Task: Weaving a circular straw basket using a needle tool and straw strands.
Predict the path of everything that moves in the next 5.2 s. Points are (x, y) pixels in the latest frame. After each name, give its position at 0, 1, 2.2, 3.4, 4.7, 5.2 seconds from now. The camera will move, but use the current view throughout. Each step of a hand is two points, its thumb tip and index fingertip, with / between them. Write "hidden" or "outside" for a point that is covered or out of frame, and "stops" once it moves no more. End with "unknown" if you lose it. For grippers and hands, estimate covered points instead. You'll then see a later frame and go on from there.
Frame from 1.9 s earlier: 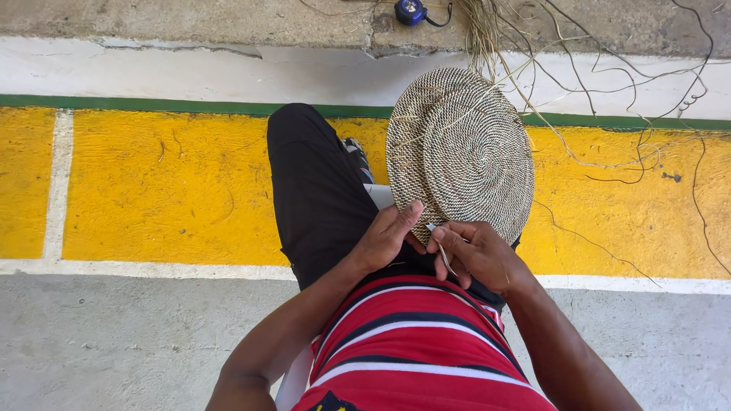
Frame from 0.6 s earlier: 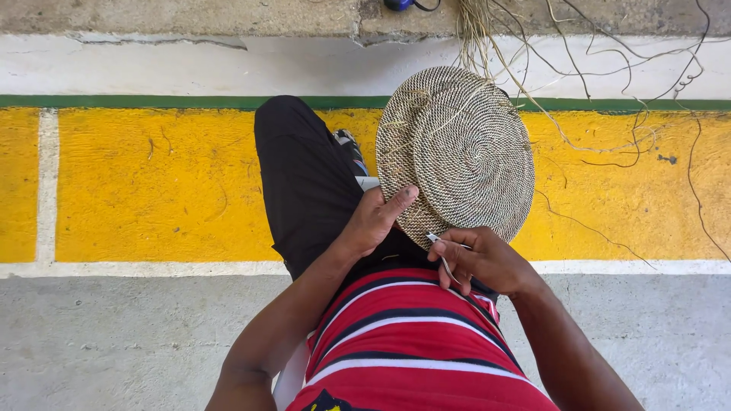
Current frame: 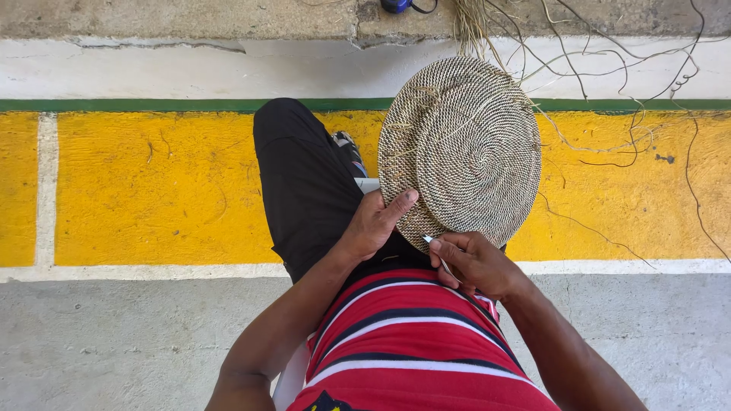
left hand: (412, 193)/(397, 219) (420, 204)/(418, 222) (415, 199)/(416, 220) (416, 202)/(427, 213) (424, 210)/(423, 220) (418, 201)/(424, 214)

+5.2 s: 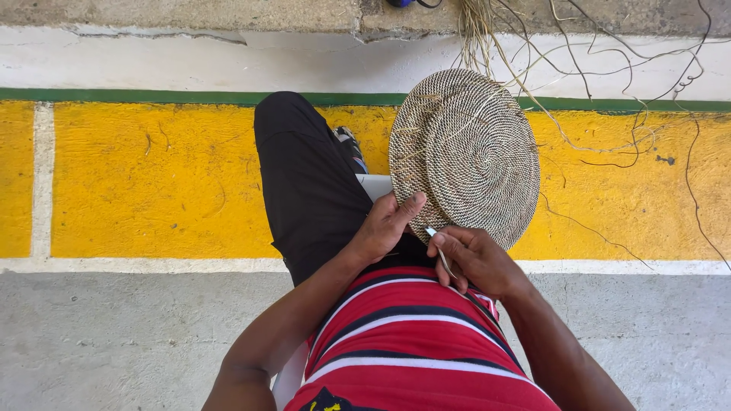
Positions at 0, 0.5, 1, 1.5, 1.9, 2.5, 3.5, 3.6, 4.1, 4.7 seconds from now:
left hand: (420, 197)/(426, 210) (419, 198)/(420, 215) (424, 202)/(418, 219) (425, 205)/(415, 223) (426, 207)/(418, 223) (423, 201)/(418, 222) (430, 212)/(429, 217) (428, 208)/(428, 217) (420, 203)/(426, 217) (429, 209)/(424, 222)

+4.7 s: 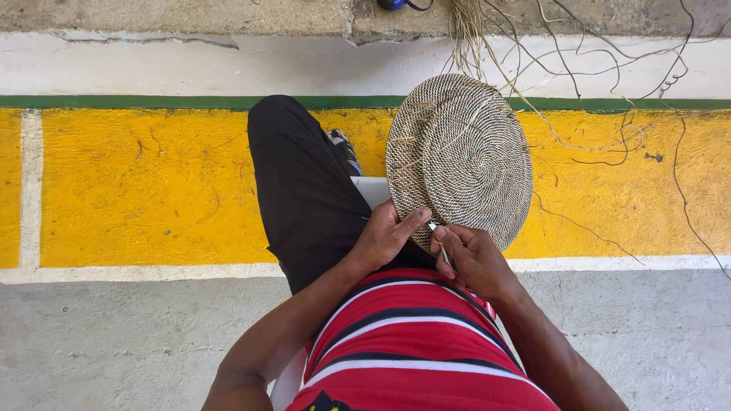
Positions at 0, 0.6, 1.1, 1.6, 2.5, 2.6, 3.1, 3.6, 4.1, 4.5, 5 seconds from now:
round woven straw basket: (459, 164) (472, 176) (427, 82) outside (477, 157) (472, 151) (465, 150) stops
small metal clipper: (440, 240) (479, 233) (520, 231) (545, 231) (453, 252) (449, 251) (443, 251) (445, 251) (450, 253) (451, 247) (455, 245)
left hand: (427, 209)/(422, 223) (376, 157)/(405, 158) (383, 147)/(384, 131) (214, 40)/(221, 11) (415, 197)/(432, 203) (419, 201)/(432, 203) (420, 211)/(430, 213) (423, 211)/(430, 213) (431, 212)/(434, 213) (433, 214)/(433, 219) (442, 229)/(430, 225)
right hand: (440, 228)/(435, 253) (480, 234)/(471, 249) (519, 239)/(507, 249) (540, 232)/(526, 242) (450, 246)/(442, 263) (447, 243)/(439, 261) (441, 244)/(434, 263) (444, 242)/(434, 260) (443, 248)/(438, 261) (446, 250)/(444, 259) (447, 241)/(449, 261)

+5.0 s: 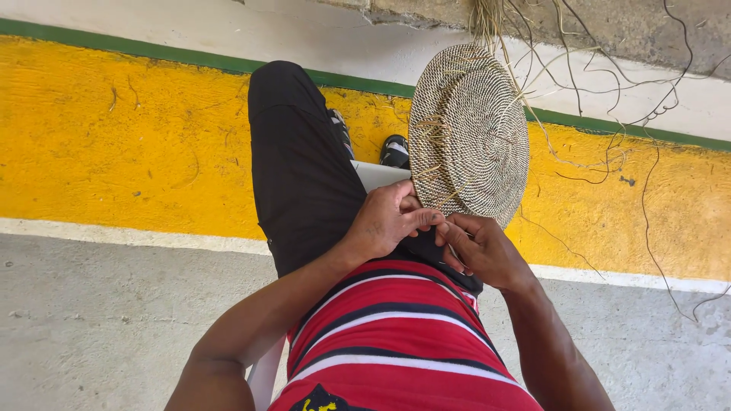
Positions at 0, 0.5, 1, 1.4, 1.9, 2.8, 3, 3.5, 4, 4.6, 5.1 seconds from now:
left hand: (440, 214)/(426, 209) (422, 192)/(422, 200) (427, 198)/(428, 204) (426, 201)/(428, 207) (429, 204)/(426, 209) (417, 197)/(412, 192) (417, 197)/(412, 192) (418, 199)/(413, 194) stops

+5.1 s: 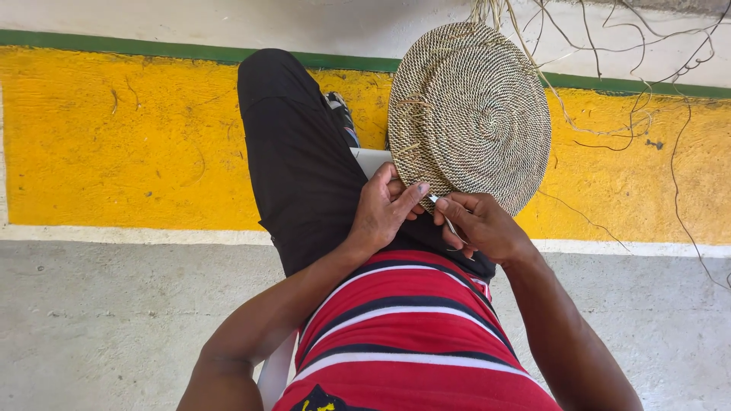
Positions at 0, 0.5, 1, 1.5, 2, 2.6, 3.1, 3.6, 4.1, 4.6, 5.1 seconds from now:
round woven straw basket: (469, 120) (471, 111) (498, 75) (534, 86) (542, 95) (547, 94) (534, 98) (506, 85) (473, 112) (454, 121) (464, 107)
small metal clipper: (443, 212) (462, 210) (467, 172) (488, 156) (469, 161) (480, 163) (481, 169) (578, 125) (552, 132) (563, 148) (443, 217)
left hand: (424, 184)/(415, 176) (415, 156)/(428, 155) (453, 143)/(444, 84) (447, 136)/(469, 90) (457, 160)/(479, 117) (462, 168)/(484, 122) (456, 169)/(480, 124) (419, 153)/(419, 99) (399, 131)/(386, 68) (381, 82)/(399, 81) (410, 167)/(424, 163)
right hand: (440, 200)/(439, 227) (464, 200)/(454, 220) (474, 162)/(456, 179) (491, 158)/(469, 162) (472, 163)/(452, 170) (490, 153)/(464, 179) (495, 156)/(467, 184) (566, 120)/(550, 127) (530, 132)/(542, 118) (563, 147)/(551, 146) (440, 210)/(432, 227)

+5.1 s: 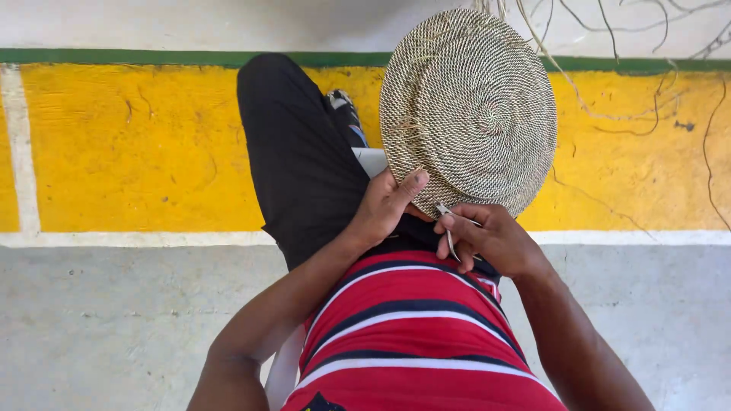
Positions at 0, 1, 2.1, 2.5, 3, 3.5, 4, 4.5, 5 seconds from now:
round woven straw basket: (467, 115) (470, 134) (473, 134) (473, 136) (477, 141) (482, 141) (482, 141) (484, 146) (484, 147)
left hand: (416, 172)/(431, 170) (433, 189)/(433, 190) (429, 191)/(440, 194) (429, 190)/(439, 193) (434, 206)/(440, 202) (431, 209)/(438, 210) (435, 211)/(443, 212) (433, 211)/(440, 214) (431, 208)/(445, 211)
right hand: (447, 214)/(440, 232) (439, 225)/(437, 247) (444, 223)/(439, 246) (445, 221)/(438, 245) (450, 221)/(443, 244) stops

